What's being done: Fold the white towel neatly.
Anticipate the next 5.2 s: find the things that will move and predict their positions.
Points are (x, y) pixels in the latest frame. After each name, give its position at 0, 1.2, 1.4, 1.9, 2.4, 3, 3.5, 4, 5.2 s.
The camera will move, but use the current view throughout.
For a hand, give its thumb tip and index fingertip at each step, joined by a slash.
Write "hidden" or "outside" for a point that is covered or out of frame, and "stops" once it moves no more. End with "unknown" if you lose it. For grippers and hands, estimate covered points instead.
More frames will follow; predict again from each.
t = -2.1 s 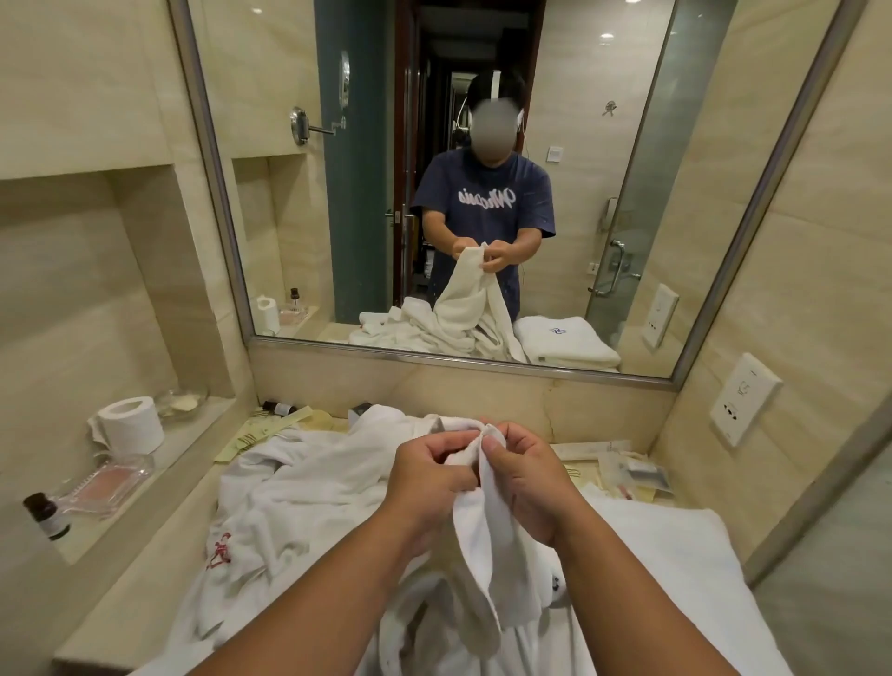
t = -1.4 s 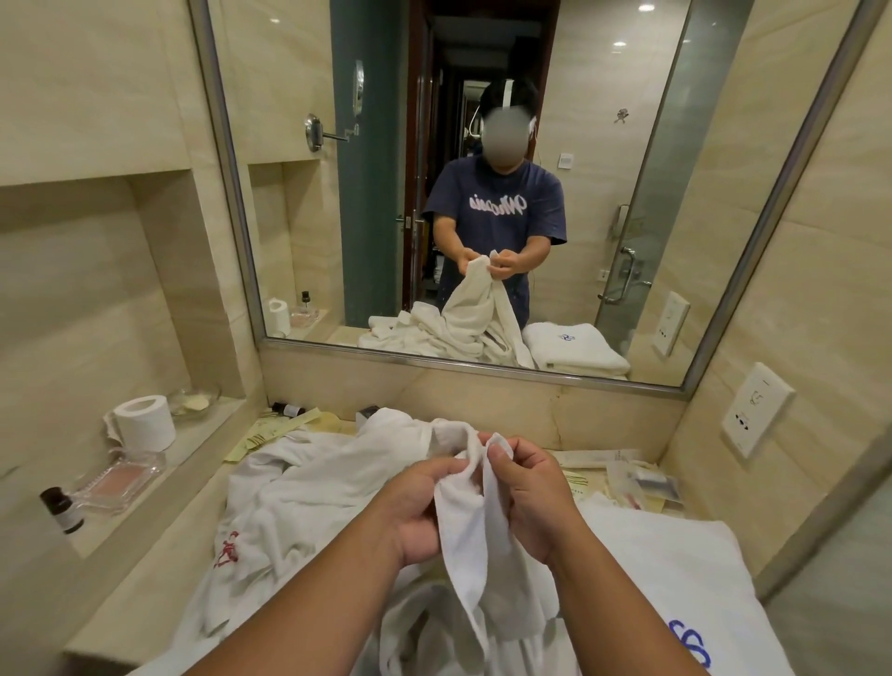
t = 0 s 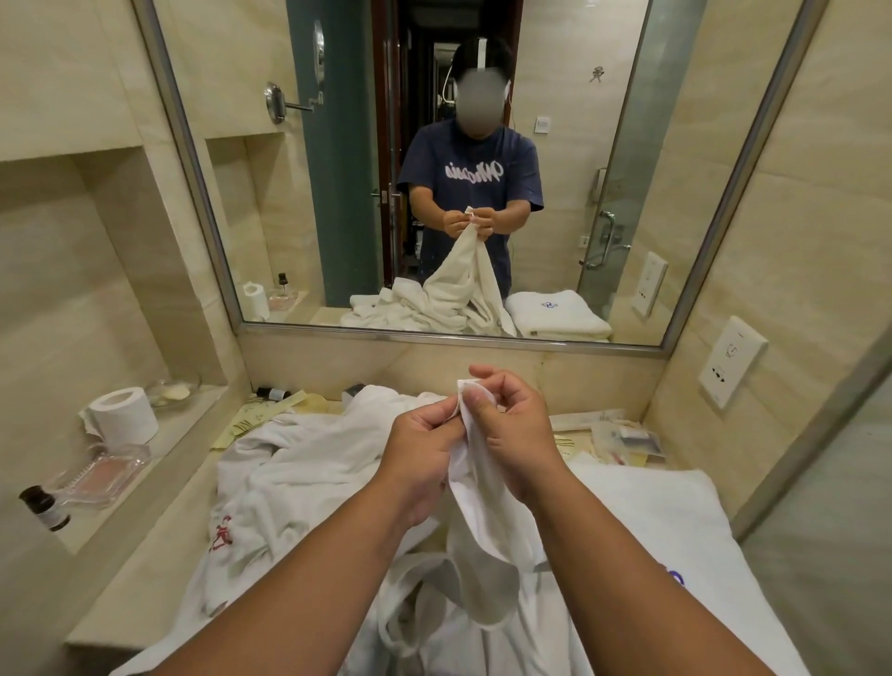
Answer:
white towel with blue flower logo: (471, 557) (429, 497) (429, 509) (431, 494) (446, 426) (464, 427) (447, 434) (452, 460) (462, 464)
left hand: (479, 413)/(492, 397) (355, 378)/(362, 378) (385, 400)/(359, 381) (323, 354)/(333, 343) (317, 308)/(322, 311) (363, 358)/(369, 330) (262, 367)/(262, 368) (256, 395)/(278, 393) (312, 421)/(301, 401)
right hand: (466, 390)/(471, 401) (589, 330)/(577, 345) (538, 373)/(573, 367) (554, 478)/(495, 401) (608, 339)/(603, 346) (612, 315)/(590, 321) (649, 319)/(618, 304) (633, 356)/(636, 359) (652, 379)/(677, 367)

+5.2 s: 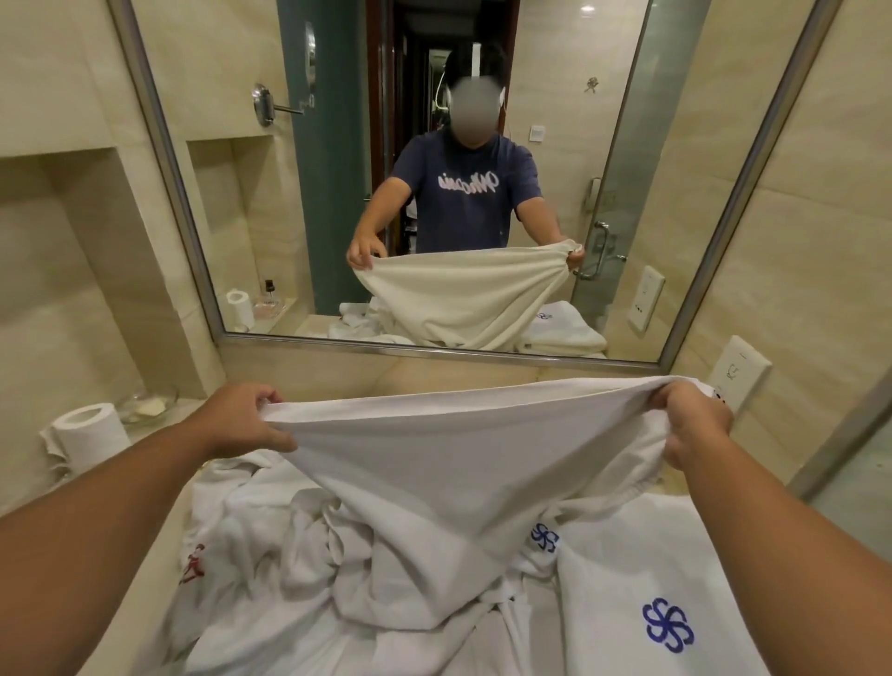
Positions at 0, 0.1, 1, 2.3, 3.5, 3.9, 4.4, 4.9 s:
white towel with blue flower logo: (453, 495) (452, 496) (461, 531) (441, 593) (438, 607) (439, 605) (443, 597) (445, 598)
left hand: (292, 446)/(281, 424) (279, 432)/(270, 437) (415, 439)/(426, 461) (429, 515)/(443, 488) (452, 513)/(450, 531) (442, 516)/(453, 529) (443, 518)/(450, 530) (436, 494)/(444, 514)
right hand: (654, 406)/(679, 391) (654, 415)/(658, 400) (493, 453)/(499, 447) (449, 509)/(451, 507) (456, 511)/(451, 528) (457, 512)/(453, 527) (445, 522)/(452, 529) (458, 500)/(456, 523)

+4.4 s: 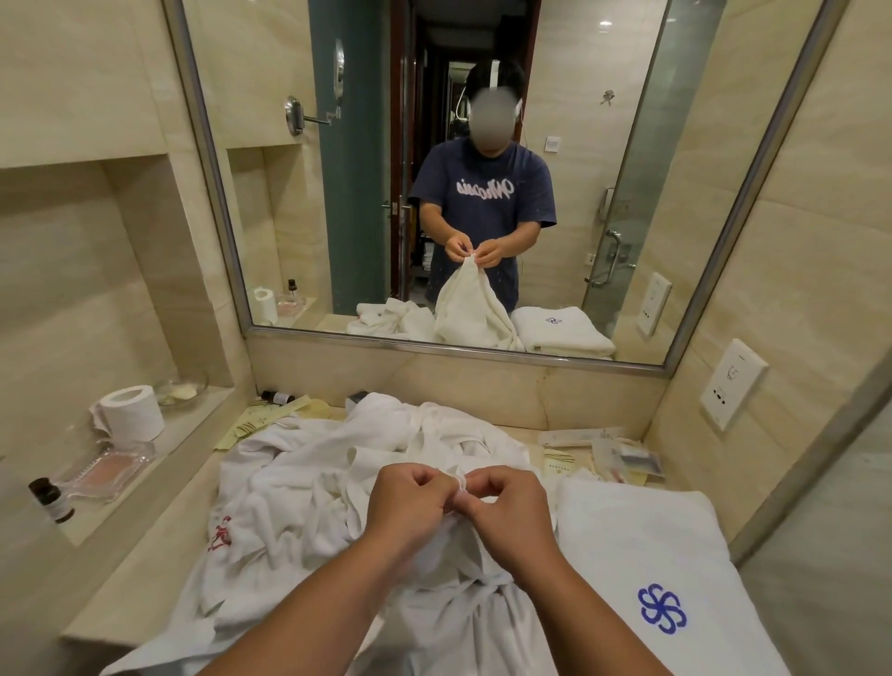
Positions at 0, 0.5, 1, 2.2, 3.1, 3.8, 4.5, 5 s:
white towel with blue flower logo: (450, 557) (452, 560) (452, 552) (468, 527) (477, 520) (472, 504) (482, 536) (492, 539)
left hand: (453, 489)/(459, 498) (446, 468)/(453, 485) (449, 462)/(452, 474) (450, 508)/(427, 510) (422, 465)/(424, 472) (394, 439)/(390, 439) (382, 426)/(379, 432) (376, 410)/(380, 418)
right hand: (454, 493)/(460, 499) (466, 475)/(464, 495) (461, 469)/(461, 481) (537, 476)/(529, 444) (553, 467)/(544, 431) (570, 438)/(566, 425) (612, 501)/(592, 500) (621, 484)/(613, 475)

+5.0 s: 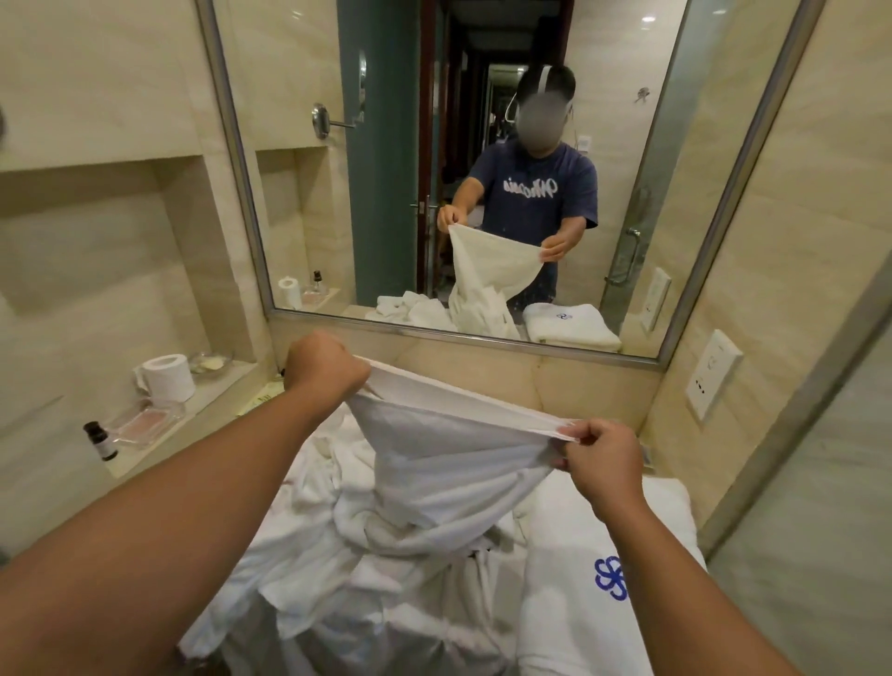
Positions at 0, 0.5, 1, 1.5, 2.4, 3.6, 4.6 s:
white towel with blue flower logo: (439, 488) (395, 512) outside hidden hidden hidden outside
left hand: (347, 371)/(348, 377) (263, 382)/(272, 392) (13, 576)/(43, 586) unknown
right hand: (568, 452)/(558, 442) (577, 451)/(572, 425) outside unknown

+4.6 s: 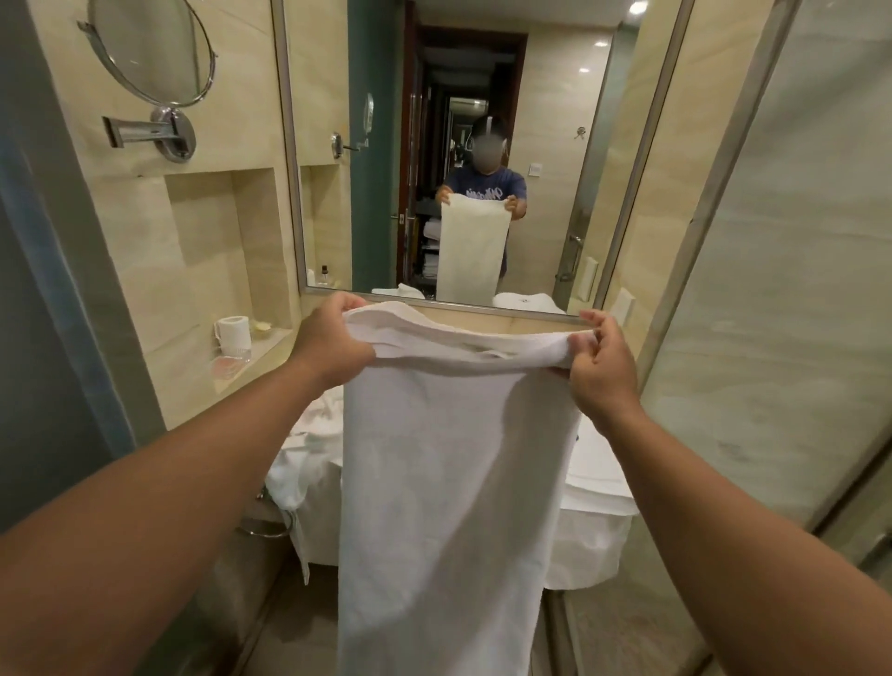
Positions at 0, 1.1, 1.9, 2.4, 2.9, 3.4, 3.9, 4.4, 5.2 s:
white towel with blue flower logo: (449, 509) (436, 337) (425, 399) (414, 431) (417, 448) (416, 456) (418, 442) (420, 394) (419, 399)
left hand: (374, 350)/(369, 315) (394, 241)/(390, 253) (381, 350)/(372, 357) (358, 437)/(347, 421) (356, 485)/(359, 486) (375, 478)/(376, 489) (350, 455)/(336, 447) (350, 386)/(364, 381) (383, 371)/(365, 380)
right hand: (574, 335)/(576, 316) (494, 272)/(498, 269) (479, 380)/(480, 376) (469, 458)/(484, 447) (466, 498)/(483, 487) (457, 501)/(455, 502) (484, 483)/(500, 467) (488, 406)/(484, 396) (460, 370)/(458, 375)

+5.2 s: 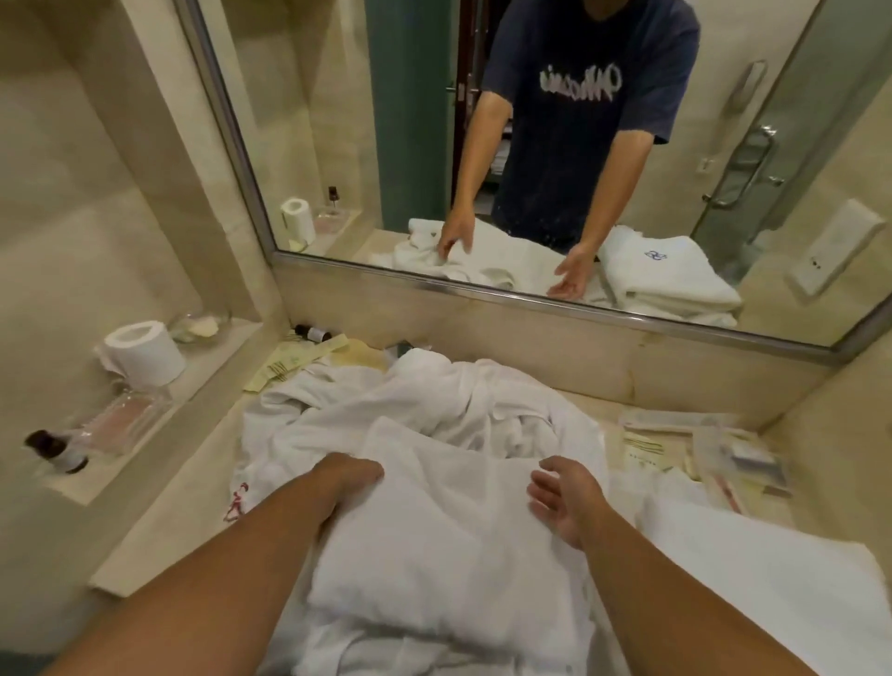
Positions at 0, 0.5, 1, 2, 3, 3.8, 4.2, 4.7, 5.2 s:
white towel with blue flower logo: (453, 537) (413, 532) (476, 522) (452, 566) outside outside outside outside outside
left hand: (386, 471)/(356, 476) (395, 504)/(397, 506) (479, 522)/(507, 435) (345, 541)/(335, 532) (706, 397)/(734, 432) (743, 631)/(707, 610) outside/(717, 671) outside/(782, 602) outside/(746, 611)
right hand: (540, 471)/(535, 474) (430, 474)/(449, 493) (465, 473)/(467, 448) (555, 578)/(552, 535) outside outside outside outside outside

